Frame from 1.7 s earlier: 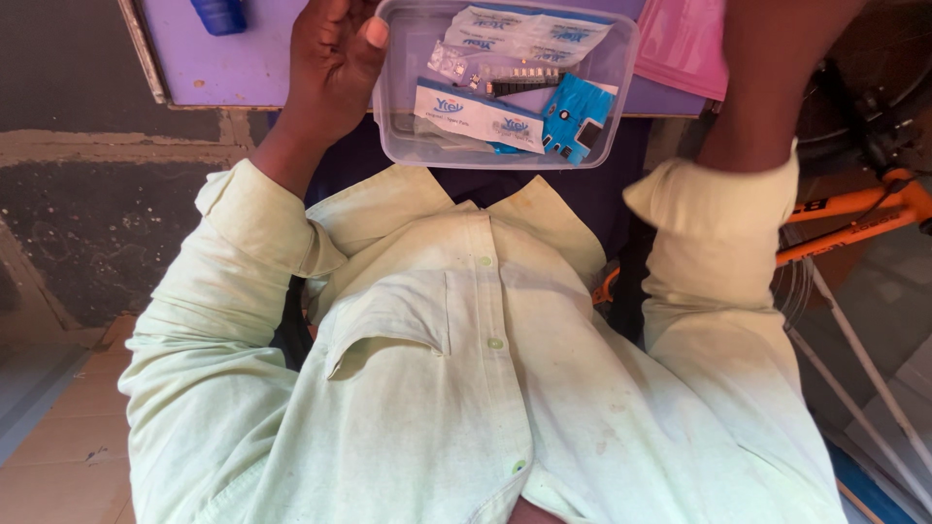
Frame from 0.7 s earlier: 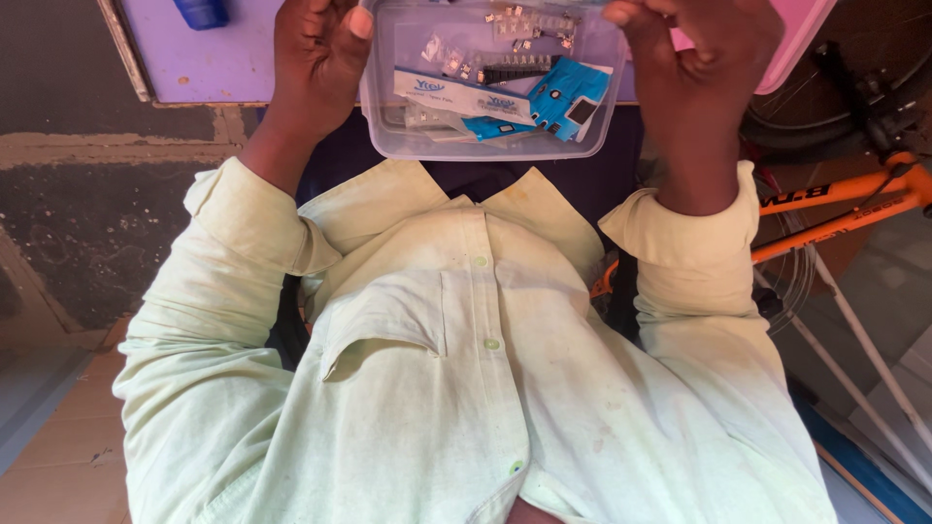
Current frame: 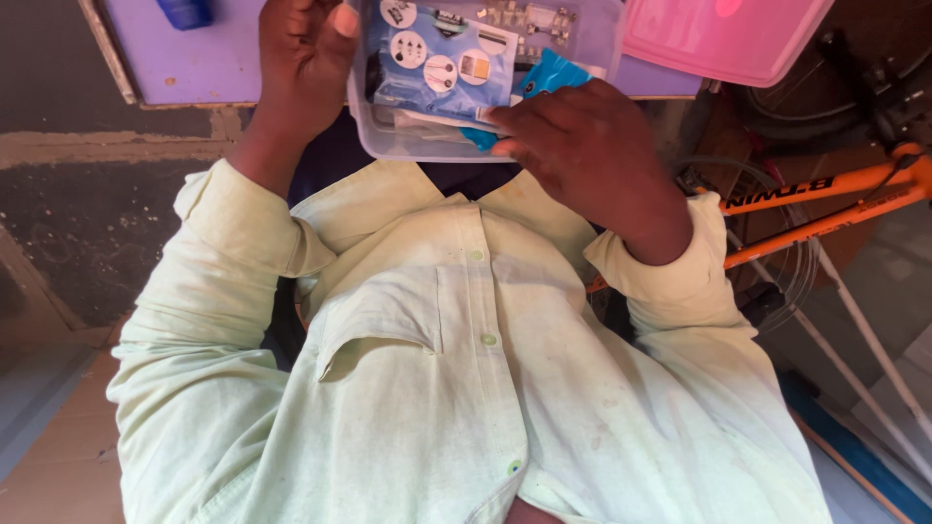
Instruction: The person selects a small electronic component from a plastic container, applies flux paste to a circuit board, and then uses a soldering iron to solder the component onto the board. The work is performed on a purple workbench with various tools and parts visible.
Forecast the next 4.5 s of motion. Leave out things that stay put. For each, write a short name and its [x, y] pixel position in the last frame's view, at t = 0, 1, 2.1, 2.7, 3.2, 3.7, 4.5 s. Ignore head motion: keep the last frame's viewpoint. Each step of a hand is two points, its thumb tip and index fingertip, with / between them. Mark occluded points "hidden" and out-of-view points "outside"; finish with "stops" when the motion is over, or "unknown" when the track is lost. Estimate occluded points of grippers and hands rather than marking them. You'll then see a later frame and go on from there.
clear plastic container: [486, 76] [485, 70] [484, 72] [487, 70] [484, 73] [485, 76] [469, 69]
blue and white printed packet: [444, 65] [481, 71] [495, 77] [495, 80] [492, 83] [500, 84] [392, 66]
left hand: [350, 24]/[361, 6] [477, 99]/[471, 47] [461, 97]/[478, 35] [468, 90]/[467, 74] [467, 97]/[465, 57] [471, 92]/[497, 17] [500, 41]/[505, 28]
right hand: [494, 159]/[492, 117] [504, 145]/[488, 128] [504, 148]/[485, 134] [484, 168]/[483, 127] [487, 170]/[478, 126] [488, 168]/[480, 130] [492, 155]/[485, 139]

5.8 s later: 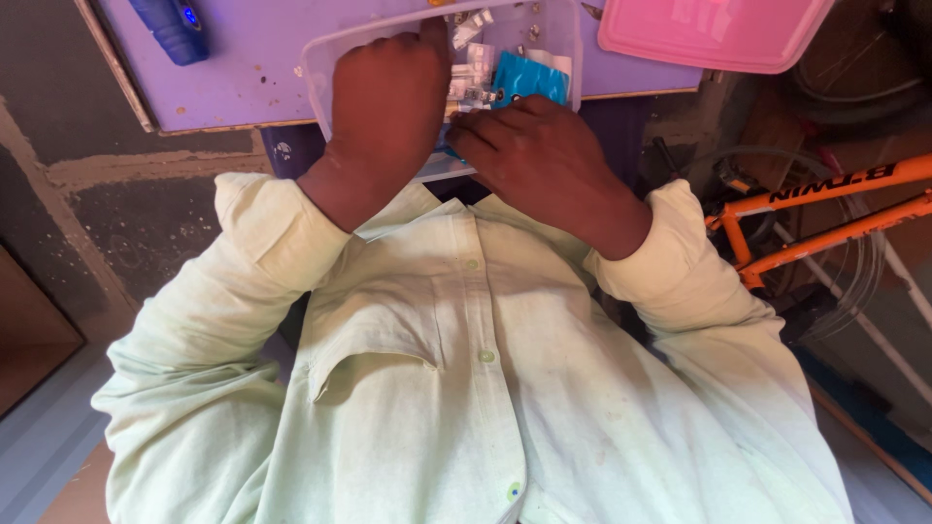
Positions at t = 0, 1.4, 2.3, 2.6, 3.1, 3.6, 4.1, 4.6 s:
clear plastic container: [444, 90] [435, 84] [405, 89] stops
blue and white printed packet: [460, 105] [420, 106] [324, 96] stops
small clear component strip: hidden [415, 75] [425, 77] [416, 99] [444, 127] [461, 162] stops
left hand: [424, 71]/[427, 43] [422, 92]/[399, 79] [443, 126]/[404, 107] [448, 152]/[400, 139] [467, 185]/[432, 164] [480, 210]/[426, 190] [482, 220]/[428, 191] [480, 208]/[428, 191]
right hand: [474, 158]/[462, 136] [449, 191]/[462, 132] [445, 137]/[470, 59] [462, 159]/[437, 45] [476, 128]/[454, 76] [487, 159]/[475, 118] [483, 168]/[472, 123] [482, 166]/[473, 127]

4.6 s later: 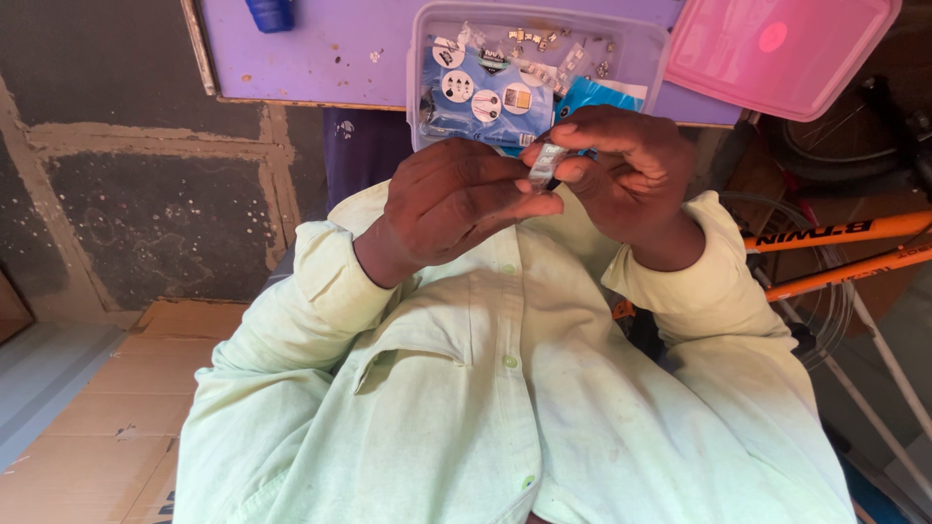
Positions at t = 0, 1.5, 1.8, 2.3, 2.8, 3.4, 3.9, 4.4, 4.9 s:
clear plastic container: [536, 83] [536, 83] [549, 120] [557, 112] [557, 109] [559, 220] [547, 231] [552, 219] [561, 200]
small clear component strip: [545, 164] [591, 86] [629, 62] hidden hidden hidden hidden hidden hidden
left hand: [555, 210]/[521, 187] [478, 229]/[466, 51] [461, 230]/[460, 55] [468, 207]/[465, 53] [475, 204]/[467, 57] [471, 288]/[502, 201] [469, 295]/[506, 209] [471, 285]/[503, 201] [483, 265]/[498, 186]
right hand: [564, 171]/[561, 133] [587, 102]/[605, 93] [620, 68]/[638, 61] [735, 3]/[741, 3] outside outside outside outside outside

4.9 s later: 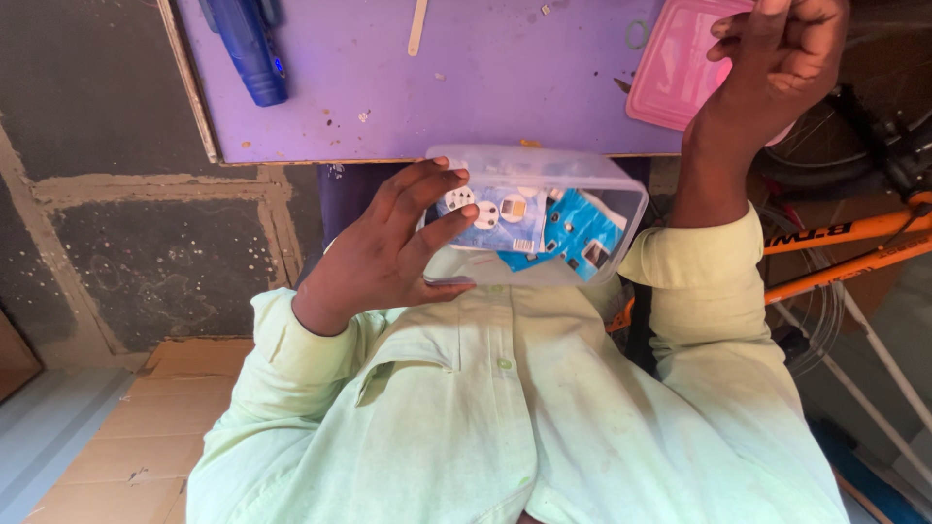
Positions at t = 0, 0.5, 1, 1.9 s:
clear plastic container: [532, 217] [524, 189] [500, 155] [495, 151]
left hand: [470, 281]/[477, 207] [471, 260]/[459, 194] [464, 236]/[428, 164] [459, 229]/[413, 151]
right hand: [776, 1]/[768, 18] [776, 5]/[773, 8] outside/[779, 18] outside

